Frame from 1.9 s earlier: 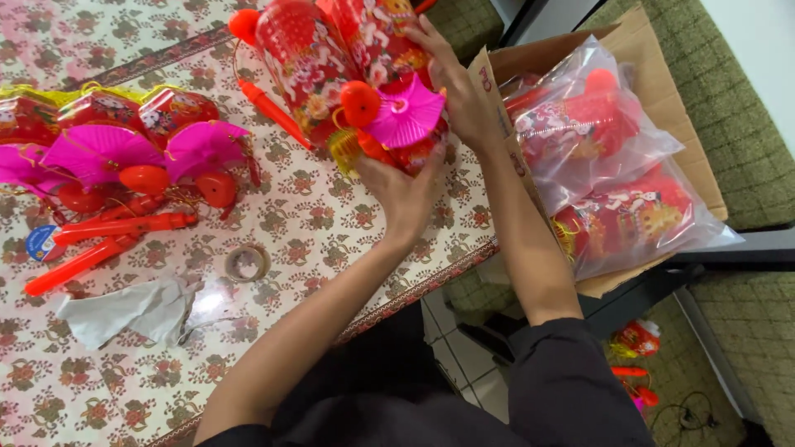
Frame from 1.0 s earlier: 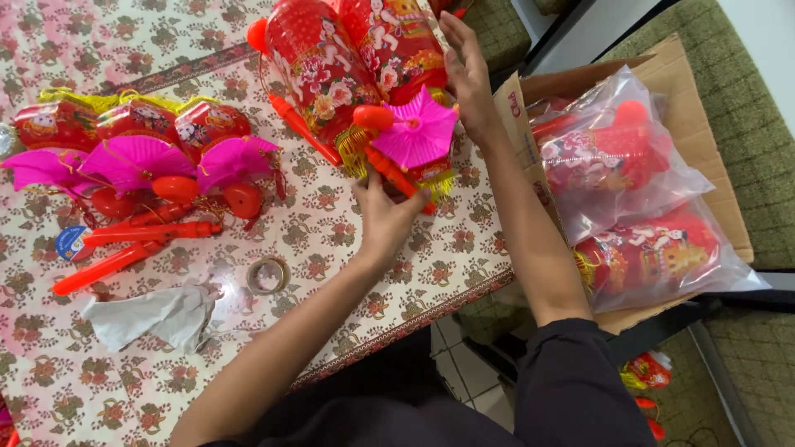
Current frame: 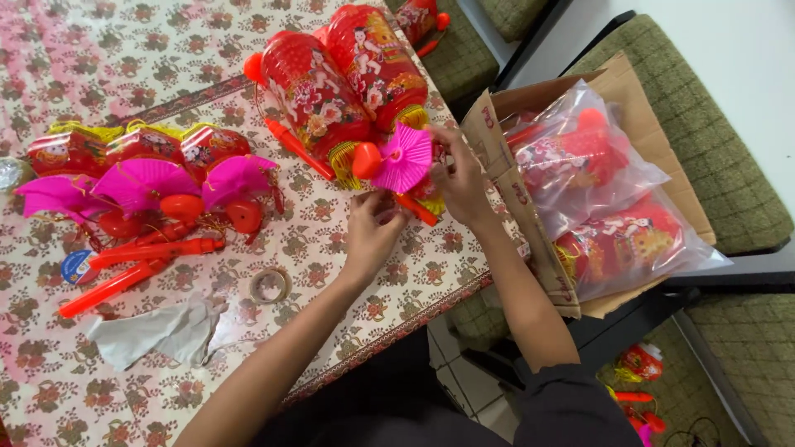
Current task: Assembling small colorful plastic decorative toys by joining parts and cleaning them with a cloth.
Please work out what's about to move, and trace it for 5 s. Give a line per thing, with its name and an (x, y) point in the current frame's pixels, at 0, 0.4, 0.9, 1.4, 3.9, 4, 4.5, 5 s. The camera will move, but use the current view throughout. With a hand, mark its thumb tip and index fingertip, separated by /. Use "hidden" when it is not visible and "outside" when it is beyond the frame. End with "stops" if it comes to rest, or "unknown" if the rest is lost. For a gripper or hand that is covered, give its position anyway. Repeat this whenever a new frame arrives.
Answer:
small red lantern with pink roof: (407, 161) (442, 151) (434, 156) (439, 163) stops
small red lantern with pink roof: (224, 159) (224, 159) (224, 159) (224, 159) hidden (300, 198) (227, 242) (227, 237)
orange plastic lantern handle: (158, 251) (158, 251) (158, 251) (158, 251) (200, 293) (196, 313) (187, 337) (205, 340)
small orange handle cap: (212, 245) (212, 245) (212, 245) hidden (237, 267) (237, 291) (224, 323) (244, 322)
left hand: (411, 213)/(396, 194) (419, 218)/(402, 196) (409, 234)/(410, 216) (95, 253)/(98, 244) (184, 326)/(186, 317) (176, 338)/(175, 313) (175, 355)/(156, 347) (193, 354)/(178, 344)
right hand: (429, 169)/(428, 132) (435, 147)/(452, 131) (459, 140)/(451, 137) (316, 177)/(311, 171) unknown

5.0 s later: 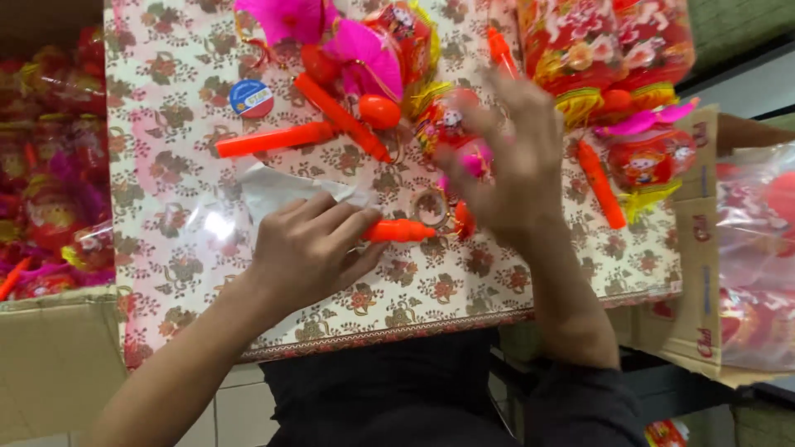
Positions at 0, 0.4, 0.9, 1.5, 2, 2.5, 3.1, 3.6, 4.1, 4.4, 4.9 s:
orange plastic lantern handle: (383, 231) (373, 225) (370, 224) (365, 234) (384, 223) (371, 224) (363, 245) (228, 157) (268, 164) (272, 164) (322, 178)
small orange handle cap: (422, 231) (405, 225) (406, 222) hidden hidden hidden hidden hidden hidden hidden (473, 184)
left hand: (387, 241)/(380, 222) (377, 227)/(382, 213) (386, 249)/(370, 198) (353, 207)/(366, 212) (383, 237)/(373, 218) (385, 242)/(370, 209) (365, 221)/(391, 221) (202, 134)/(252, 115) (261, 158)/(286, 134) (277, 165)/(295, 137) (334, 182)/(336, 162)
right hand: (439, 149)/(448, 108) (396, 234)/(401, 211) (395, 233)/(408, 209) (399, 232)/(403, 212) (402, 234)/(406, 200) (401, 229)/(403, 206) (413, 238)/(402, 245) (414, 201)/(407, 190) (431, 181)/(425, 176) (372, 222)/(366, 204) (439, 157)/(459, 103)

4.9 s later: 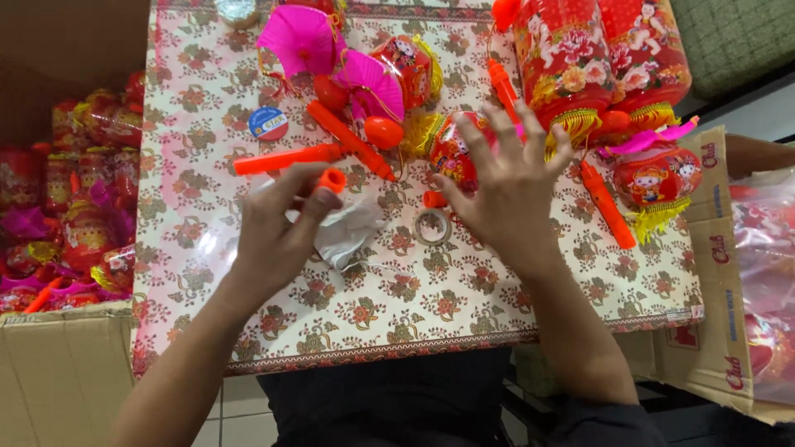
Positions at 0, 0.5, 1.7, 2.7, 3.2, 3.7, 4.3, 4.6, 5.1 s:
small red lantern with pink roof: (655, 171) (655, 171) (655, 171) (655, 171) (655, 171) (655, 171) (655, 171) (676, 191) (612, 213)
small red lantern with pink roof: (462, 149) (468, 152) (472, 102) (479, 94) stops
small red lantern with pink roof: (393, 77) (393, 77) (393, 77) (386, 82) (383, 84) (401, 124) stops
orange plastic lantern handle: (607, 205) (607, 205) (607, 205) (607, 205) (607, 205) (607, 205) (589, 213) (557, 231) (471, 278)
orange plastic lantern handle: (325, 189) (258, 171) (282, 214) (160, 121) (168, 137) (195, 149) (349, 213) (384, 243) (398, 247)
orange plastic lantern handle: (352, 139) (352, 139) (352, 139) (328, 64) (325, 112) (335, 135) stops
small orange handle cap: (589, 173) (589, 173) (589, 173) (589, 173) (589, 173) (589, 173) (589, 173) (570, 191) (471, 241)
white cloth: (345, 230) (329, 228) (297, 281) stops
left hand: (336, 191)/(339, 175) (317, 216)/(269, 191) (296, 234)/(287, 222) (211, 104)/(200, 109) (213, 140)/(202, 136) (235, 150)/(221, 144) (352, 219)/(341, 215) (384, 254)/(400, 226) (403, 256)/(404, 223)
right hand: (440, 174)/(457, 122) (392, 249)/(390, 222) (486, 152)/(483, 126) (378, 98)/(373, 48) (374, 116)/(395, 81) unknown

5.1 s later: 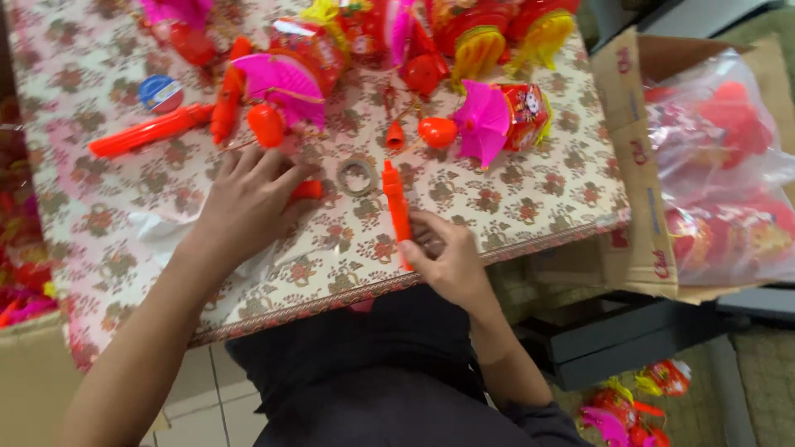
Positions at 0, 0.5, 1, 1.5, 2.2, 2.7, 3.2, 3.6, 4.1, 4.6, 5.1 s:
small red lantern with pink roof: (509, 119) (495, 126) (501, 119) (510, 118) (510, 118) (515, 115) (535, 115) (535, 115) (535, 115) (535, 115) (482, 128)
orange plastic lantern handle: (397, 214) (489, 215) (490, 209) (498, 206) (517, 199) (496, 183) (498, 173) (500, 167) (511, 169) (514, 183) (417, 147)
orange plastic lantern handle: (302, 190) (260, 190) stops
small orange handle cap: (390, 176) hidden hidden hidden hidden hidden hidden hidden (496, 142) (501, 118) (461, 50)
blue and silver battery: hidden hidden hidden hidden hidden hidden hidden hidden hidden (494, 162) (429, 162)
left hand: (320, 202)/(313, 168) (474, 204)/(469, 195) (482, 203)/(468, 188) (498, 215)/(464, 191) (512, 201)/(501, 177) (491, 189)/(485, 160) (512, 158)/(460, 164) (490, 169)/(500, 149) (498, 163)/(506, 145) (507, 133)/(508, 117) (488, 58)/(479, 34)
right hand: (398, 243)/(402, 218) (495, 222)/(484, 208) (503, 212)/(475, 218) (492, 213)/(509, 197) (511, 212)/(517, 189) (481, 199)/(498, 175) (489, 172)/(502, 158) (502, 174)/(491, 157) (505, 174)/(499, 157) (499, 181)/(504, 160) (397, 181)/(392, 178)

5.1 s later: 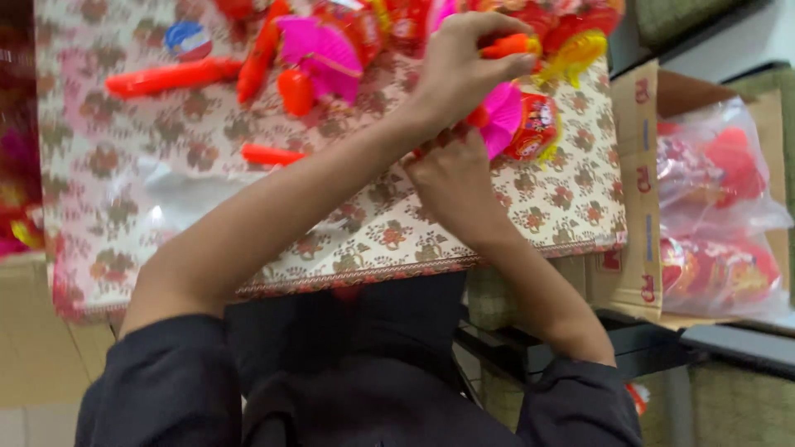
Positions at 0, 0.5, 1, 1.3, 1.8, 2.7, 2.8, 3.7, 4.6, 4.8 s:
small red lantern with pink roof: (524, 124) (491, 114) (491, 114) (499, 122) (523, 127) stops
orange plastic lantern handle: (445, 137) (396, 132) (395, 127) (522, 133) (536, 160) (582, 169) (599, 168) (626, 200) (654, 201) (626, 224)
small orange handle cap: (509, 47) (465, 33) (451, 32) (473, 97) (514, 143) (576, 144) (593, 141) hidden (659, 178) (662, 175)
blue and silver battery: (454, 154) (390, 141) (373, 138) stops
left hand: (537, 59)/(532, 34) (510, 38)/(491, 25) (492, 38)/(487, 30) (490, 102)/(501, 99) (506, 168)/(503, 150) (534, 169)/(538, 158) (545, 163)/(552, 153) (569, 199)/(569, 187) (581, 195)/(591, 181) (564, 206)/(574, 207)
right hand: (419, 167)/(414, 164) (406, 129)/(394, 124) (413, 132)/(409, 112) (539, 139)/(526, 119) (547, 173)/(541, 155) (557, 191)/(561, 168) (570, 189)/(569, 167) (605, 203)/(577, 201) (593, 219)/(597, 192) (585, 232)/(561, 246)

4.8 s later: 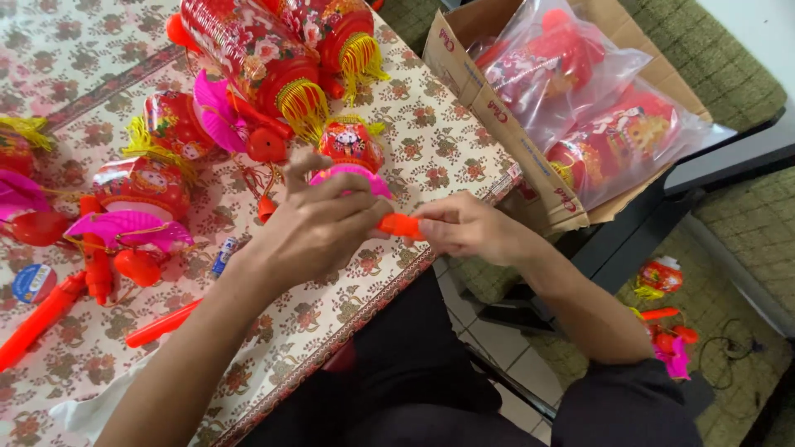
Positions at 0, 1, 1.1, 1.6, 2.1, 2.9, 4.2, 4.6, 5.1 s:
small red lantern with pink roof: (349, 153) (377, 92) (380, 95) stops
orange plastic lantern handle: (402, 226) (445, 151) (454, 159) (419, 170) (386, 190) (375, 174) stops
orange plastic lantern handle: (164, 323) (164, 323) (164, 323) (164, 323) (164, 323) (203, 310) (187, 273) (210, 280) (246, 287)
small orange handle cap: (384, 177) (451, 111) (453, 124) (442, 141) (427, 159) (406, 184) stops
blue and silver battery: (224, 255) (224, 255) (224, 255) (224, 255) (224, 255) (224, 255) (222, 211) (215, 252) hidden
left hand: (381, 221)/(391, 215) (379, 148)/(364, 94) (381, 143)/(361, 82) (360, 140)/(371, 84) (236, 217)/(255, 202) (171, 321)/(158, 309) (148, 298)/(142, 267) (174, 300)/(170, 270) (201, 302)/(214, 281)
right hand: (415, 229)/(416, 247) (436, 149)/(447, 154) (446, 154)/(456, 163) (423, 166)/(443, 139) (385, 195)/(424, 181) (224, 280)/(195, 267) (203, 197)/(190, 191) (185, 282)/(182, 269) (189, 326)/(118, 285)

